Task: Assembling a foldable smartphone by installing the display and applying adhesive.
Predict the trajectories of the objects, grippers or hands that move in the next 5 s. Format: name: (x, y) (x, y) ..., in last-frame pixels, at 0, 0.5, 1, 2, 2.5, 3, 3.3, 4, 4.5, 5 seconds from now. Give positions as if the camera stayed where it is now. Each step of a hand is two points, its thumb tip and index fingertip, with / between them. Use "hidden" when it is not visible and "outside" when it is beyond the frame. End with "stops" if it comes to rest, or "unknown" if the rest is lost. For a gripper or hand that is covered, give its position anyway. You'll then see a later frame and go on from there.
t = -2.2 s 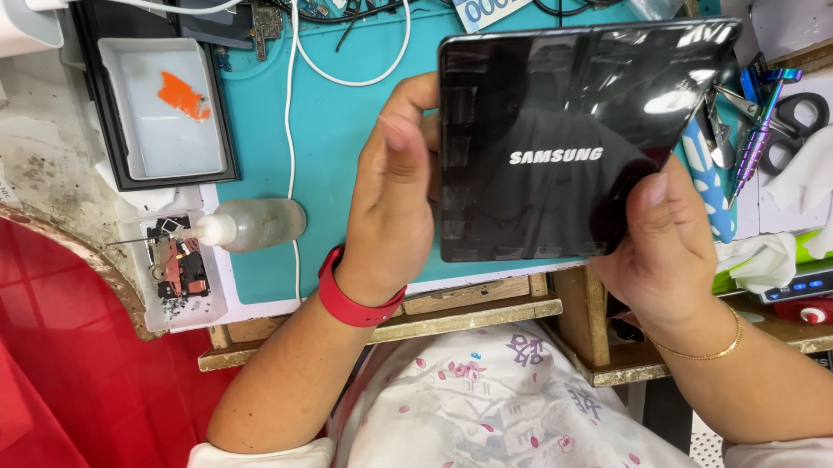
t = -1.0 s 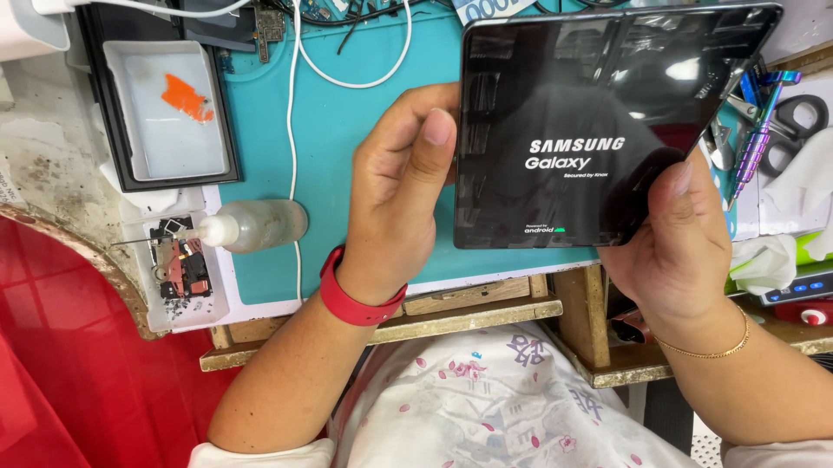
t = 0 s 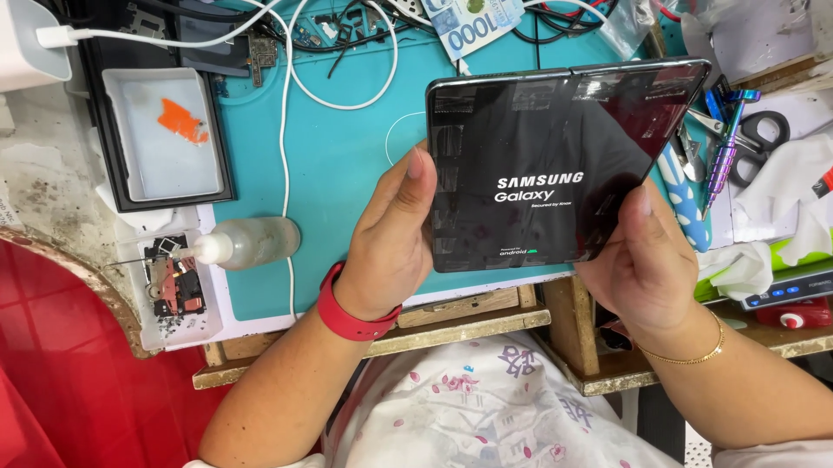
large Samsung Galaxy Fold phone: (549, 166) (546, 165) (538, 160) (530, 160) (538, 160) (521, 170) (379, 198) (348, 189) (519, 173) (519, 162)
left hand: (420, 154)/(462, 163) (417, 156)/(455, 137) (413, 144)/(453, 133) (406, 143)/(443, 128) (414, 143)/(417, 184) (389, 137)/(411, 156) (419, 174)/(453, 202) (409, 160)/(438, 203) (401, 145)/(405, 122) (408, 152)/(484, 111)
right hand: (638, 195)/(580, 135) (636, 195)/(581, 143) (647, 189)/(579, 158) (642, 185)/(575, 183) (640, 178)/(580, 150) (597, 293)/(560, 222) (557, 371)/(507, 312) (553, 338)/(516, 299) (597, 298)/(559, 228) (641, 216)/(556, 168)

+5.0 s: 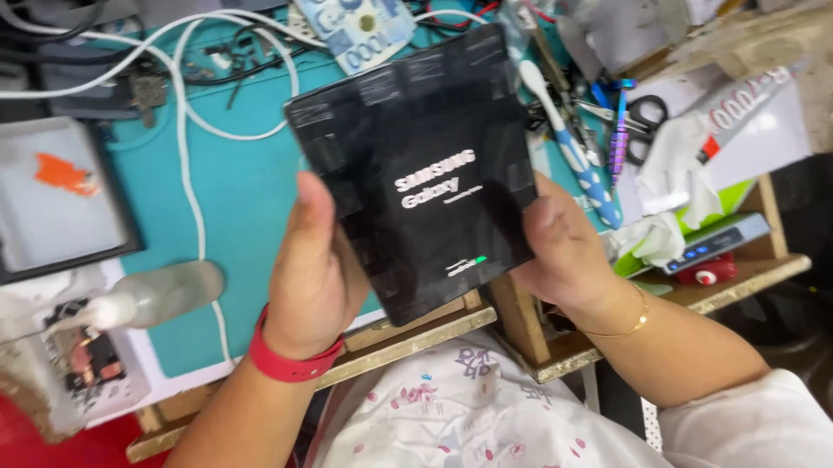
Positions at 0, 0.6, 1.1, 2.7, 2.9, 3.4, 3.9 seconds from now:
large Samsung Galaxy Fold phone: (423, 172) (429, 166) (433, 143) hidden outside (479, 186) (432, 163)
left hand: (305, 177)/(380, 127) (302, 171)/(380, 158) (318, 171)/(361, 104) (378, 204)/(403, 174) (395, 213)/(415, 183) (395, 193)/(382, 164) (366, 189)/(392, 141)
right hand: (540, 208)/(466, 172) (539, 196)/(450, 164) (507, 184)/(485, 154) unknown

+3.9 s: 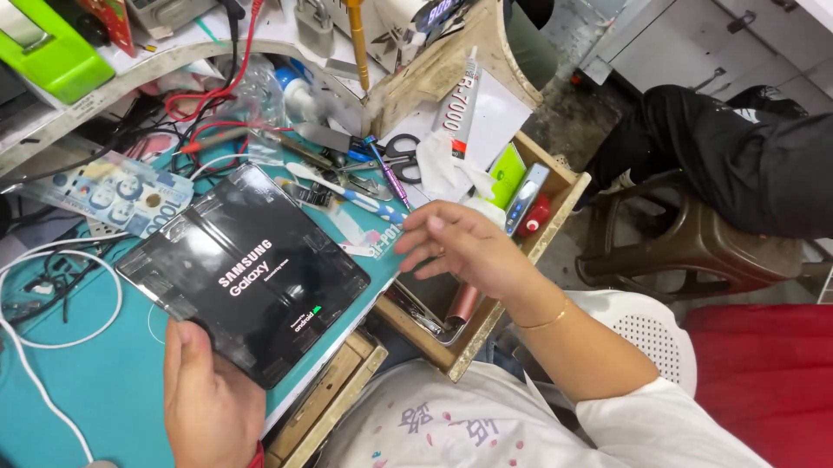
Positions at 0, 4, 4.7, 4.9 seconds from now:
large Samsung Galaxy Fold phone: (243, 273) (90, 296) stops
narrow black flip phone: hidden (243, 325) (204, 349) (233, 351)
left hand: (186, 325)/(206, 274) outside outside/(169, 426) (190, 449)/(166, 401)
right hand: (426, 223)/(402, 232) (252, 304)/(229, 302) (264, 350)/(241, 327) (348, 344)/(320, 335)

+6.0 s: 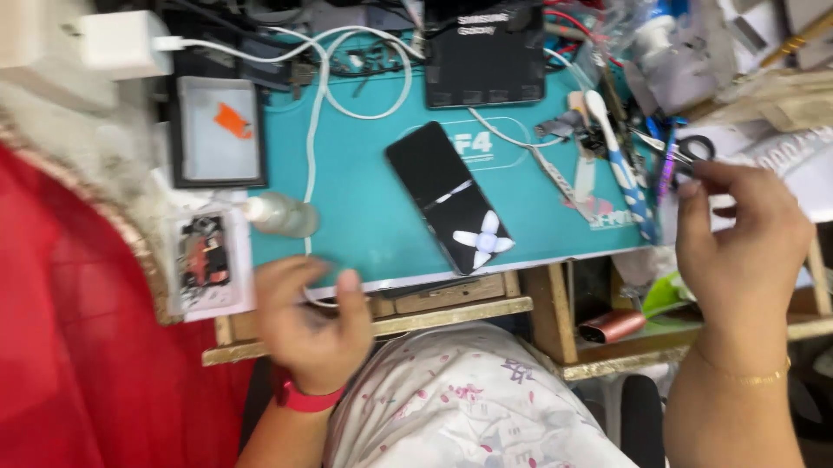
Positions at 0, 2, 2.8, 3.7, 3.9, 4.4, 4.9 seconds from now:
flat dark sharpening file: hidden (690, 120) (702, 88) (769, 116) (785, 119) (715, 149) (746, 129)
left hand: (341, 270)/(310, 276) (344, 258)/(318, 237) (351, 258)/(326, 238) (725, 118)/(729, 87) (749, 118)/(743, 118) (713, 99)/(709, 112) (713, 86)/(687, 106)
right hand: (698, 188)/(695, 176) (795, 129)/(775, 101) (808, 114)/(762, 92) outside/(819, 113) outside/(816, 117) (823, 109)/(802, 114) (821, 108)/(805, 112)

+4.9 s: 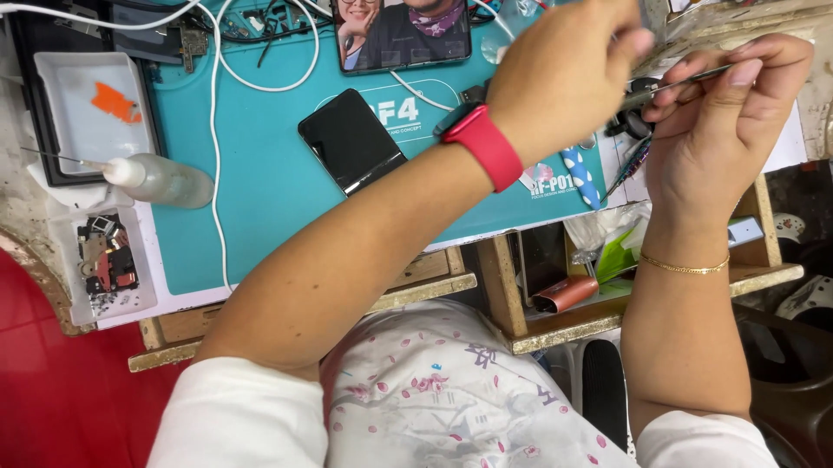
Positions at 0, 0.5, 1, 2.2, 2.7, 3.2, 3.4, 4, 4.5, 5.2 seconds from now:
narrow black flip phone: (353, 143) (353, 143) (353, 143) (353, 143) (361, 169) (360, 165) (359, 167) (362, 167) (363, 163) (353, 165)
flat dark sharpening file: (677, 86) (688, 121) (696, 147) hidden hidden hidden hidden hidden hidden hidden
small thin metal blade: hidden hidden hidden (489, 173) (419, 163) (414, 164) (413, 164) (412, 165) (439, 204) (414, 171)
left hand: (640, 39)/(615, 63) (665, 99)/(669, 109) (563, 54)/(588, 57) (343, 238)/(353, 213) (397, 230)/(394, 190) (392, 226)/(396, 196) (388, 221)/(395, 196) (427, 269)/(395, 192) (425, 247)/(395, 192) (400, 237)/(391, 195)
right hand: (749, 58)/(736, 63) (739, 65)/(723, 77) (779, 82)/(766, 93) (506, 185)/(500, 183) (432, 171)/(439, 182) (426, 170)/(432, 184) (424, 170)/(432, 185) (425, 169)/(430, 181) (452, 211)/(457, 218) (428, 177)/(436, 191)

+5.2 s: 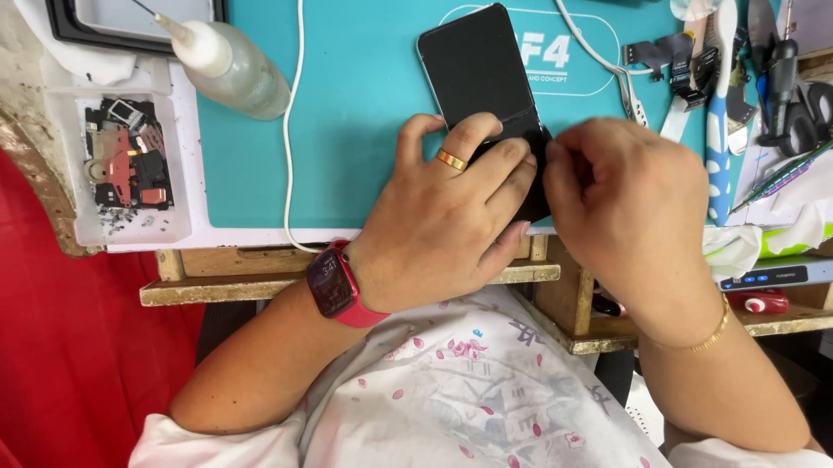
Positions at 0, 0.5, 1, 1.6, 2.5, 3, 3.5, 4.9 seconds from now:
narrow black flip phone: (484, 110) (486, 110) (487, 111) (486, 112) (489, 111) (493, 108) (493, 110) (515, 137)
small thin metal blade: (547, 134) (550, 147) (561, 191) (543, 132) (559, 181) hidden hidden hidden
left hand: (526, 218)/(528, 162) (513, 197)/(524, 168) (525, 216)/(519, 169) (510, 194)/(523, 166) (514, 194)/(520, 168) (505, 192)/(527, 164) (506, 189)/(520, 172) (457, 150)/(454, 113)
right hand: (564, 147)/(568, 167) (567, 160)/(571, 175) (577, 204)/(580, 218) (558, 145)/(561, 163) (573, 192)/(577, 209) (725, 30)/(730, 48) outside outside

